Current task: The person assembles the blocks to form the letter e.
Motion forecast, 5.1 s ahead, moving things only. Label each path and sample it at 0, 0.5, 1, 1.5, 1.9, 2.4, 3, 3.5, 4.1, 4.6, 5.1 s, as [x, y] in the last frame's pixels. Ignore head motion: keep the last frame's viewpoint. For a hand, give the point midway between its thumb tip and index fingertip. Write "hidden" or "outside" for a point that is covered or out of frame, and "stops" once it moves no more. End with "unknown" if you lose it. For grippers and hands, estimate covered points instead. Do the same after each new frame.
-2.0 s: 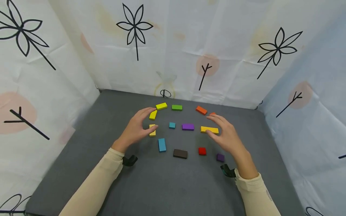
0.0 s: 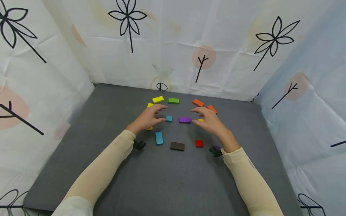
left hand: [165, 114] [168, 113] [170, 116] [170, 119] [170, 118] [170, 119] [170, 119] [170, 118] [170, 119] [172, 117] [173, 117]
right hand: [191, 117] [189, 117] [186, 118] [183, 119] [183, 120] [183, 120] [180, 117] stops

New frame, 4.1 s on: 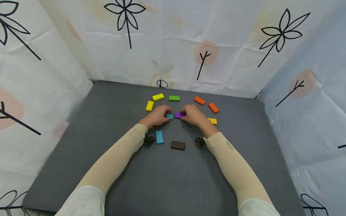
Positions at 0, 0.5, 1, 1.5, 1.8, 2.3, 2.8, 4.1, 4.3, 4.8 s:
left hand: [171, 117] [173, 116] [173, 115] [174, 116] [175, 116] [175, 116] [175, 111] [185, 124] stops
right hand: [179, 116] [179, 116] [179, 116] [179, 116] [179, 116] [179, 116] [181, 112] [204, 111] [205, 113] [205, 120]

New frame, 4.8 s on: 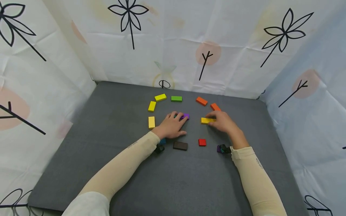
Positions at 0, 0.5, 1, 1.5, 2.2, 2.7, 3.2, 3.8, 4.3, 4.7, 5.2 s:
long yellow block: [209, 121] [209, 121] [208, 120] [205, 116] [201, 115] [199, 116] stops
right hand: [207, 120] [208, 121] [207, 119] [205, 116] [200, 115] [197, 116] [195, 117] [194, 117] unknown

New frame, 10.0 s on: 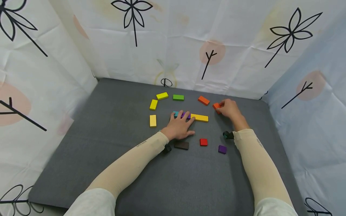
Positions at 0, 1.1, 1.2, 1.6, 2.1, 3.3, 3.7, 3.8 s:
orange rectangular block: [218, 108] [215, 108] [214, 108] [211, 108] [209, 109] [206, 111] stops
right hand: [219, 107] [215, 108] [214, 107] [212, 108] [208, 109] [205, 110] stops

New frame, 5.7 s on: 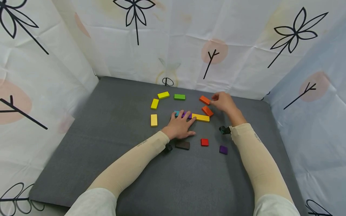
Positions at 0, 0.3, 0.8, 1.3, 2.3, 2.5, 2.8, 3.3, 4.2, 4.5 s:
orange rectangular block: [205, 100] [205, 100] [205, 100] [205, 100] [205, 100] [205, 100] [203, 100] [202, 100] [199, 102] [198, 102]
right hand: [211, 100] [209, 99] [207, 98] [205, 99] [205, 99] [204, 99] [203, 98] [201, 99] [198, 101] [198, 102]

